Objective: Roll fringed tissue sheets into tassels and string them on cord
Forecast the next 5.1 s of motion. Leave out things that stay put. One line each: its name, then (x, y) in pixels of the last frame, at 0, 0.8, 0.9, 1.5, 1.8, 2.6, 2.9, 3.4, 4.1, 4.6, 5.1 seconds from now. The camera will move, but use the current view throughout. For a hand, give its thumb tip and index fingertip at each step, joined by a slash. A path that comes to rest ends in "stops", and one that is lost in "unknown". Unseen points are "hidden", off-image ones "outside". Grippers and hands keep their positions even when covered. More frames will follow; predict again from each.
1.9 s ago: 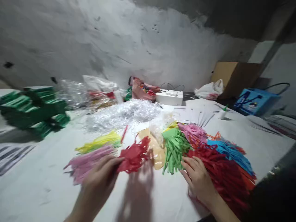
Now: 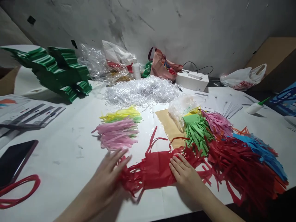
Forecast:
red fringed tissue sheet: (157, 170) (166, 169) (166, 169) (168, 169) (168, 170) (164, 167) (160, 167) (172, 172) (169, 173) (166, 170) (167, 174)
left hand: (120, 176)/(133, 159) (157, 191)/(166, 183) (159, 191)/(169, 184) (163, 182)/(168, 182) (157, 176)/(162, 174) (155, 159)/(155, 165) (138, 158)/(142, 157) (163, 174)/(169, 174) (158, 165)/(158, 171) (157, 161)/(155, 169) (161, 165)/(165, 170)
right hand: (175, 172)/(168, 165) (182, 182)/(175, 182) (181, 181)/(175, 181) (175, 181)/(174, 177) (178, 172)/(174, 175) (174, 169)/(168, 168) (175, 170)/(169, 170) (178, 174)/(172, 172) (177, 162)/(177, 169) (178, 161)/(173, 163) (172, 168)/(171, 172)

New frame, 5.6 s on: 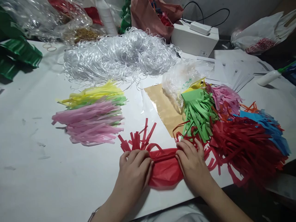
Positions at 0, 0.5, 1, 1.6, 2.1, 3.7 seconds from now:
red fringed tissue sheet: (165, 166) (165, 166) (160, 171) (162, 169) (163, 168) (171, 150)
left hand: (149, 161)/(152, 164) (148, 159)/(155, 160) (155, 157)/(156, 161) (148, 158)/(153, 161) (155, 158)/(158, 161) (160, 159)/(168, 155)
right hand: (181, 154)/(176, 155) (175, 153)/(170, 157) (163, 157)/(162, 163) (177, 158)/(173, 161) (174, 157)/(169, 163) unknown

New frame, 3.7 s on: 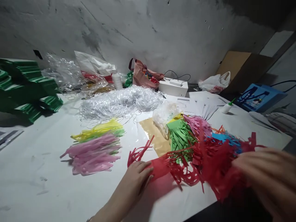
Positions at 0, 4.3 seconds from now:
red fringed tissue sheet: (159, 166) (162, 189)
red fringed tissue sheet: (222, 163) (172, 140)
right hand: (234, 183)/(218, 176) (163, 190)/(164, 197)

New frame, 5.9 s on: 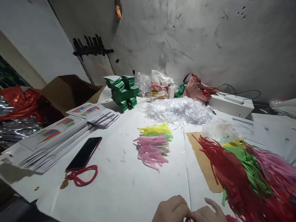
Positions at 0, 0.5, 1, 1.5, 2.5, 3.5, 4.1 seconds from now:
red fringed tissue sheet: (190, 219) (180, 198) (152, 150) (156, 148) stops
red fringed tissue sheet: (227, 170) (227, 170) (227, 170) (223, 175) outside outside outside
left hand: (187, 212)/outside (152, 179)/(155, 181) (145, 146)/(144, 139) (230, 165)/(258, 171) outside/(193, 210) outside outside/(194, 220)

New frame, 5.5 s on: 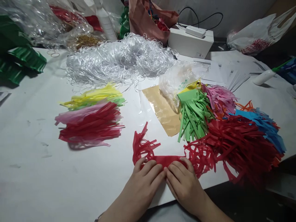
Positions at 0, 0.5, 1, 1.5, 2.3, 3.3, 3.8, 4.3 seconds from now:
red fringed tissue sheet: (166, 162) (165, 166) (168, 164) (164, 163) (168, 167) (163, 168) (171, 167) (169, 166)
left hand: (158, 175)/(165, 171) (156, 172)/(162, 170) (154, 163)/(155, 170) (155, 156)/(153, 165) (155, 167)/(156, 171) (158, 166)/(161, 171) (159, 163)/(159, 169) (166, 165)/(164, 171)
right hand: (169, 176)/(164, 172) (173, 173)/(166, 170) (182, 165)/(179, 170) (174, 168)/(169, 166) (182, 167)/(180, 169) (171, 168)/(169, 173) (182, 167)/(180, 172) (174, 168)/(170, 168)

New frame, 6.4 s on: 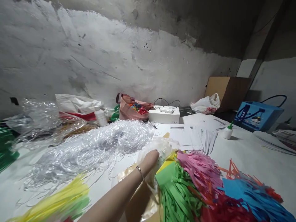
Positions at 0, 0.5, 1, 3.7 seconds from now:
left hand: (164, 155)/(162, 152) (162, 165)/(162, 166) unknown

